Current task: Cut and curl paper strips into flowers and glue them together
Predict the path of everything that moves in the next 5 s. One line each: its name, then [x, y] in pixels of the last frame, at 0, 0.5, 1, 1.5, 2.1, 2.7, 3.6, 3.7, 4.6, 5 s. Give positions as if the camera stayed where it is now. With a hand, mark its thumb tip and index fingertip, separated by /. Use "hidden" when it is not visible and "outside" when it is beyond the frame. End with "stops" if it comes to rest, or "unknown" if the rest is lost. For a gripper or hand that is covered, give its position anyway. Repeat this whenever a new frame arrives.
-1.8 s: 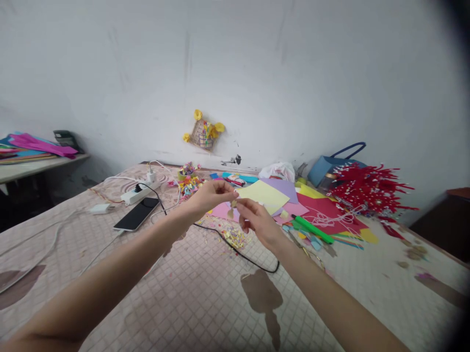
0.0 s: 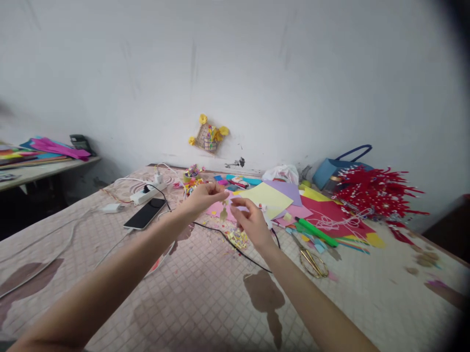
pale yellow paper tassel on a string: [225, 212] [223, 217] [224, 217] [223, 217] [223, 217] [224, 216] [232, 217] [232, 217] [244, 230] [241, 242]
left hand: [232, 193]/[223, 198] [230, 204]/[223, 208] [229, 202]/[228, 205] [229, 204]/[226, 209] [228, 199]/[225, 204] [227, 199]/[225, 203] [234, 215]/[230, 217] [235, 213]/[229, 217] [208, 240]/[213, 222] [206, 202]/[204, 198]
right hand: [233, 207]/[232, 202] [229, 199]/[230, 201] [228, 200]/[232, 203] [228, 200]/[233, 204] [233, 195]/[230, 201] [226, 203]/[228, 207] [237, 206]/[239, 209] [237, 207]/[240, 210] [252, 221]/[255, 223] [247, 233]/[249, 235]

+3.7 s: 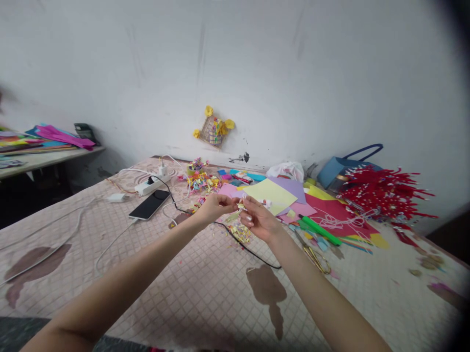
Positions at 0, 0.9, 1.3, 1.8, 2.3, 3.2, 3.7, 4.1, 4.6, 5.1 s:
pale yellow paper tassel on a string: [238, 211] [251, 225] [246, 236] [251, 237] [259, 278] [245, 273] stops
multicolored paper flower strip: hidden hidden hidden [207, 188] [196, 248] [203, 256] [211, 256] [214, 258] [211, 255] [207, 251]
left hand: [241, 208]/[235, 211] [212, 233]/[218, 216] [210, 195]/[208, 191] [211, 192]/[209, 189] [204, 248]/[211, 238] [211, 255]/[216, 243] [224, 249]/[222, 235] [225, 251]/[224, 237] [222, 252]/[221, 236] [218, 246]/[216, 232]
right hand: [245, 201]/[246, 204] [259, 216]/[261, 218] [252, 228]/[254, 230] [257, 229]/[258, 230] [251, 266]/[255, 270] [237, 249]/[235, 248] [227, 244]/[225, 237] [230, 242]/[225, 243] [254, 218]/[258, 220] [317, 204]/[318, 207]

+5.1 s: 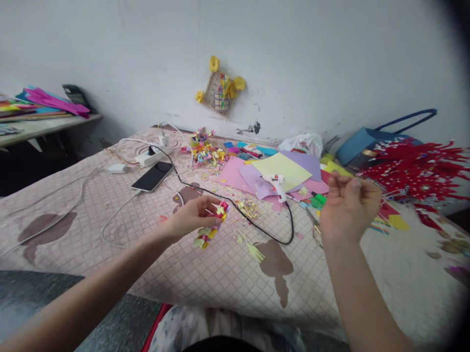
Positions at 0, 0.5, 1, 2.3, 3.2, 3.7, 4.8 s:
right hand: [350, 180]/[351, 183] [236, 217]/[233, 214] [235, 217]/[230, 220] [239, 210]/[237, 214] [335, 177]/[329, 183] [236, 215]/[230, 211] [305, 182]/[306, 184]

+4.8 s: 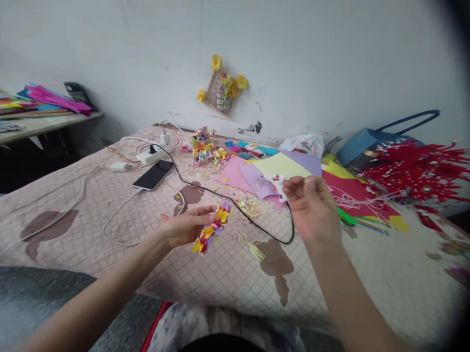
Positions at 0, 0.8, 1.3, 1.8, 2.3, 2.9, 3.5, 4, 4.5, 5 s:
multicolored paper flower strip: [211, 229] [214, 220] [219, 223] [219, 222] [217, 220] [218, 219] [218, 219] [214, 215] [218, 220] [220, 222]
left hand: [219, 218]/[222, 213] [220, 209]/[226, 205] [226, 211]/[228, 208] [226, 211]/[229, 208] [223, 208]/[227, 207] [222, 207]/[225, 205] [221, 207]/[225, 204] [216, 204]/[219, 203] [224, 207]/[227, 205] [226, 210]/[228, 207]
right hand: [307, 182]/[309, 184] [233, 230]/[227, 231] [228, 228]/[222, 225] [236, 225]/[236, 230] [257, 214]/[256, 220] [232, 225]/[232, 215] [252, 218]/[251, 224] [314, 197]/[310, 199] [232, 224]/[220, 220] [231, 226]/[228, 230]

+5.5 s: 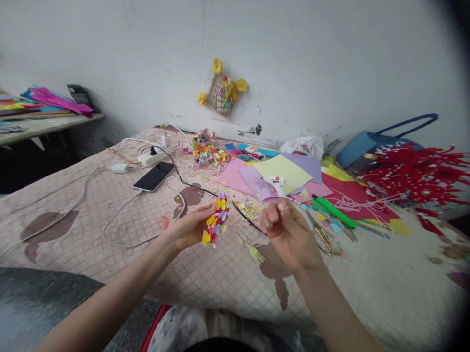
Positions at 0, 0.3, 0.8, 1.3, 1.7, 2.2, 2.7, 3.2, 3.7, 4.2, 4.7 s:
multicolored paper flower strip: [215, 222] [210, 219] [214, 224] [214, 228] [215, 230] [204, 232] [200, 230] [204, 237] stops
left hand: [220, 210]/[223, 208] [212, 208]/[216, 206] [221, 213]/[224, 208] [221, 216]/[225, 213] [221, 219]/[225, 214] [207, 222]/[214, 213] [208, 223]/[209, 211] [242, 208]/[243, 201] [274, 213]/[266, 214] [242, 170]/[234, 177] [218, 163]/[212, 165]
right hand: [283, 208]/[281, 214] [372, 181]/[378, 190] [236, 214]/[237, 204] [241, 212]/[243, 217] [258, 204]/[261, 208] [337, 184]/[338, 186] [301, 193]/[290, 194] [281, 201]/[271, 202] [283, 205]/[274, 196] [294, 201]/[279, 202] [294, 200]/[296, 212]

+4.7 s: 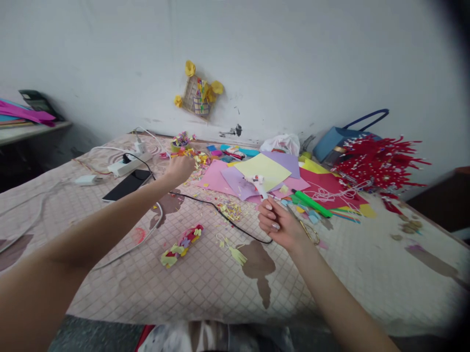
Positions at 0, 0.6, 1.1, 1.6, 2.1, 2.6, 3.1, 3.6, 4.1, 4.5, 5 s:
multicolored paper flower strip: [182, 245] [182, 245] [182, 245] [182, 245] [182, 245] [180, 248] [177, 247] [182, 229] [204, 206] [198, 205] [195, 210]
left hand: [195, 167]/[190, 169] [196, 172]/[192, 175] [196, 183]/[199, 183] [198, 181]/[198, 180] [189, 209]/[191, 199] [194, 235]/[194, 227] [191, 239]/[194, 223] [190, 217]/[198, 205] [207, 196]/[215, 187] [202, 196]/[208, 187] [201, 201]/[208, 193]
right hand: [266, 198]/[270, 210] [256, 201]/[259, 212] [219, 194]/[221, 197] [194, 186]/[193, 182] [214, 204]/[212, 204] [200, 227]/[202, 230] [196, 223]/[201, 226] [234, 209]/[237, 216] [248, 202]/[249, 209] [237, 229]/[238, 233] [250, 203]/[251, 207]

